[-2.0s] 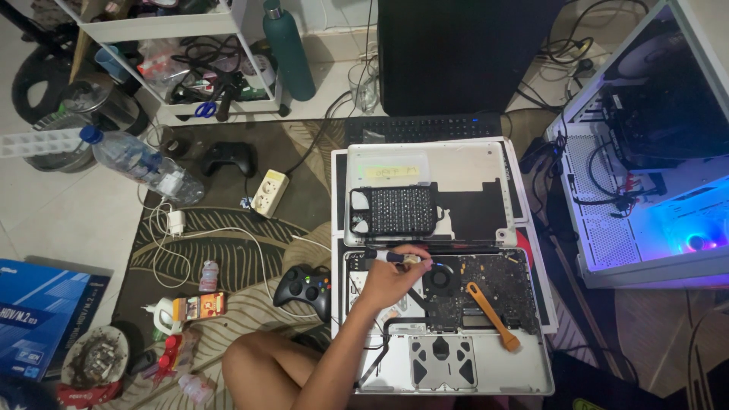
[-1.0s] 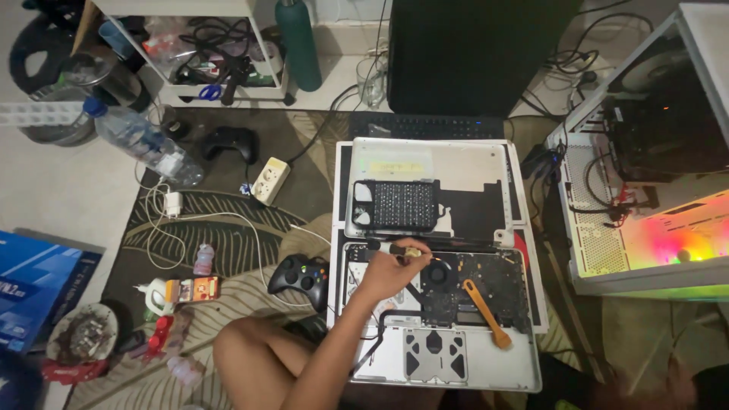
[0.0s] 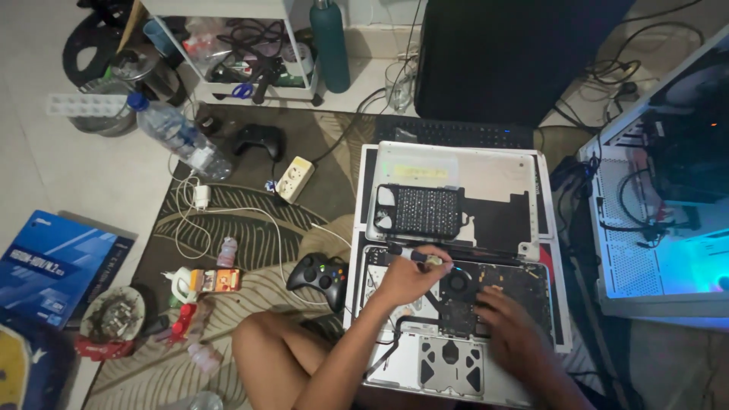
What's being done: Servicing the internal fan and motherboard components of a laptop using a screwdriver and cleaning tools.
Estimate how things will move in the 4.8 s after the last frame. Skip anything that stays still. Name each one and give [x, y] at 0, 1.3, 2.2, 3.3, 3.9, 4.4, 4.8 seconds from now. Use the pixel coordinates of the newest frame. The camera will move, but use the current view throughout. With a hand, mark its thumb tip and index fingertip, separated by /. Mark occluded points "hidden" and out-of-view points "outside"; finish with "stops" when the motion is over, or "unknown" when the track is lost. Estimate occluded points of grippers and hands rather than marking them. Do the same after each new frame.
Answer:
orange-handled cleaning brush: [497, 292] [504, 299] [503, 305] stops
right hand: [495, 330]/[477, 313] [508, 317]/[509, 311] [490, 310]/[482, 317] [482, 310]/[475, 319] [483, 312]/[476, 309] stops

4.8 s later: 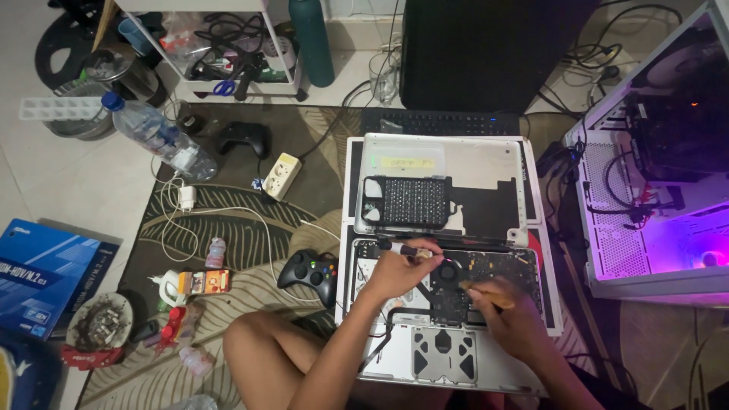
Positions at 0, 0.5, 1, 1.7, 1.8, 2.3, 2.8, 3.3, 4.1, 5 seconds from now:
right hand: [476, 298]/[469, 298] [474, 303]/[471, 301] [472, 297]/[486, 322] [473, 299]/[484, 325] [473, 298]/[483, 320] [474, 301]/[478, 312] [469, 292]/[476, 310] [473, 296]/[476, 308] [474, 299]/[479, 309] [475, 295]/[484, 316]

